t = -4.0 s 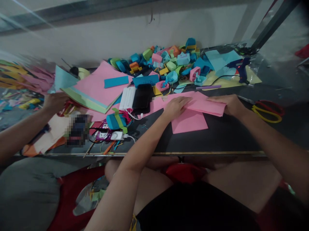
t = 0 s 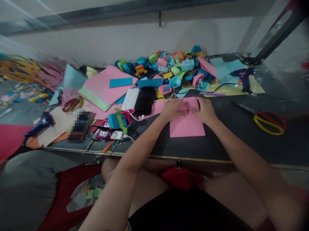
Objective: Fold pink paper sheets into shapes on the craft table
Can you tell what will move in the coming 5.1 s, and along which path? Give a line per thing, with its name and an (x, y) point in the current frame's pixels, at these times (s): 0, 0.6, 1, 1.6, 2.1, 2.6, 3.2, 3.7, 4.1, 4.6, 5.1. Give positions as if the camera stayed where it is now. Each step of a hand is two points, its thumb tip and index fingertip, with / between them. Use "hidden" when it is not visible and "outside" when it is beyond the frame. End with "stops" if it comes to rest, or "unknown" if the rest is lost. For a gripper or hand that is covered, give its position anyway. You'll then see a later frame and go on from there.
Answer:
large pink paper sheet: (186, 117) (187, 112) (187, 109) (189, 110) (191, 111) (191, 112) (187, 108) (198, 101) (189, 100) stops
left hand: (186, 111)/(184, 101) (185, 102)/(174, 87) (180, 95)/(175, 100) (180, 97)/(178, 98) (181, 96)/(176, 103) (182, 96)/(179, 99) (179, 93)/(176, 99) (180, 101)/(181, 99) unknown

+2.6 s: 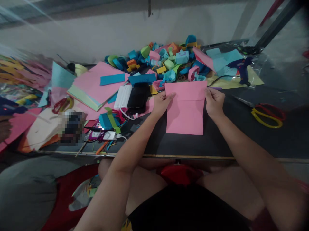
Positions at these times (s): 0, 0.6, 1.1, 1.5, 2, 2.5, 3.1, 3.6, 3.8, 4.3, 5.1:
large pink paper sheet: (186, 108) (182, 105) (193, 97) (184, 95) stops
right hand: (205, 87)/(208, 99) (196, 96)/(198, 100) (212, 93)/(203, 92) (197, 101)/(198, 101) (197, 107)/(202, 109) (198, 103)/(202, 108) (198, 106)/(200, 95) (198, 107)/(195, 99) (197, 106)/(196, 99) (199, 106)/(198, 98) (193, 96)/(194, 90)

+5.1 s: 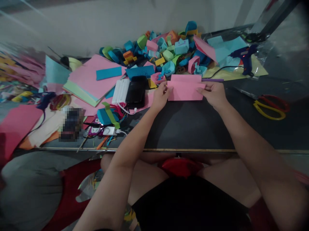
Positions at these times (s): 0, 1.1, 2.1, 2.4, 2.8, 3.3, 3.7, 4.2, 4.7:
large pink paper sheet: (185, 89) (186, 88) (182, 91) (182, 92) (180, 92) (181, 91) (181, 92) stops
left hand: (172, 87)/(172, 83) (171, 83)/(162, 95) (167, 94)/(167, 94) (166, 92)/(167, 91) (192, 114)/(183, 98) (193, 118)/(177, 99) (192, 118)/(172, 100) (182, 95)/(170, 97) (181, 100)/(179, 88)
right hand: (193, 89)/(194, 82) (197, 83)/(197, 84) (195, 94)/(193, 91) (194, 93)/(188, 83) (192, 93)/(186, 82) (187, 103)/(175, 99) (192, 114)/(183, 105) (187, 106)/(193, 104) (182, 102)/(181, 88)

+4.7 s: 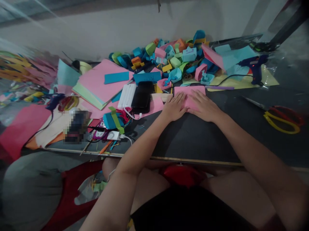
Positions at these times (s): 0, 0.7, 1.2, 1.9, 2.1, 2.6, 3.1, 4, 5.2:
tan cardboard piece: (165, 98) (165, 98) (166, 98) (162, 80) (159, 82) (130, 81) (134, 76) (142, 67) (142, 67)
pink paper strip: (156, 103) (156, 103) (156, 103) (156, 103) (156, 103) (156, 103) (156, 103) (182, 98) (160, 91)
left hand: (187, 106)/(185, 94) (188, 107)/(182, 93) (159, 95)/(161, 92) (152, 83)/(155, 82) (150, 82)/(152, 81) (132, 86)/(135, 83) unknown
right hand: (187, 109)/(186, 94) (186, 111)/(186, 96) (187, 111)/(187, 97) (187, 111)/(187, 96) (187, 111)/(186, 97) (186, 110)/(186, 97) (186, 111)/(185, 97) (189, 114)/(191, 88) (194, 101)/(191, 101)

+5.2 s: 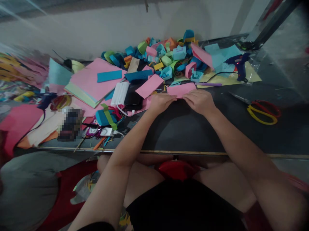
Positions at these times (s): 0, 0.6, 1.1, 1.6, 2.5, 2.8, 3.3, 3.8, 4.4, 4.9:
large pink paper sheet: (182, 91) (181, 91) (181, 91) (183, 90) (192, 91) (193, 80) (188, 111) (190, 116) (190, 117) (185, 112)
left hand: (175, 99)/(177, 97) (179, 101)/(181, 99) (175, 98)/(179, 97) (172, 95)/(175, 95) (180, 109)/(179, 101) (169, 90)/(165, 75) (163, 80)/(180, 94) (178, 100)/(177, 103) (181, 100)/(183, 100) (175, 97)/(178, 97)
right hand: (184, 97)/(182, 98) (184, 100)/(183, 99) (191, 97)/(186, 93) (205, 89)/(203, 87) (203, 81)/(204, 76) (210, 75)/(205, 74) (189, 92)/(189, 91) (186, 101)/(185, 101) (185, 101)/(188, 94) (192, 97)/(192, 84)

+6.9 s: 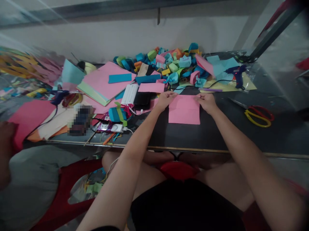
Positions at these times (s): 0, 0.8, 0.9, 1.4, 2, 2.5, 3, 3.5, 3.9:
large pink paper sheet: (184, 110) (184, 107) (184, 109) (186, 105) (189, 104) (190, 103) (188, 103) (184, 102) (184, 101)
left hand: (177, 94)/(176, 96) (176, 91)/(170, 97) (176, 92)/(170, 97) (174, 91)/(169, 97) (177, 90)/(173, 95) (176, 92)/(176, 87) (173, 87)/(174, 89) (174, 88)/(167, 97) (174, 88)/(165, 98)
right hand: (191, 97)/(195, 100) (195, 95)/(198, 99) (193, 97)/(197, 101) (195, 96)/(197, 100) (196, 95)/(197, 99) (198, 92)/(199, 98) (196, 94)/(196, 97) (193, 98)/(194, 100) (194, 97)/(194, 101)

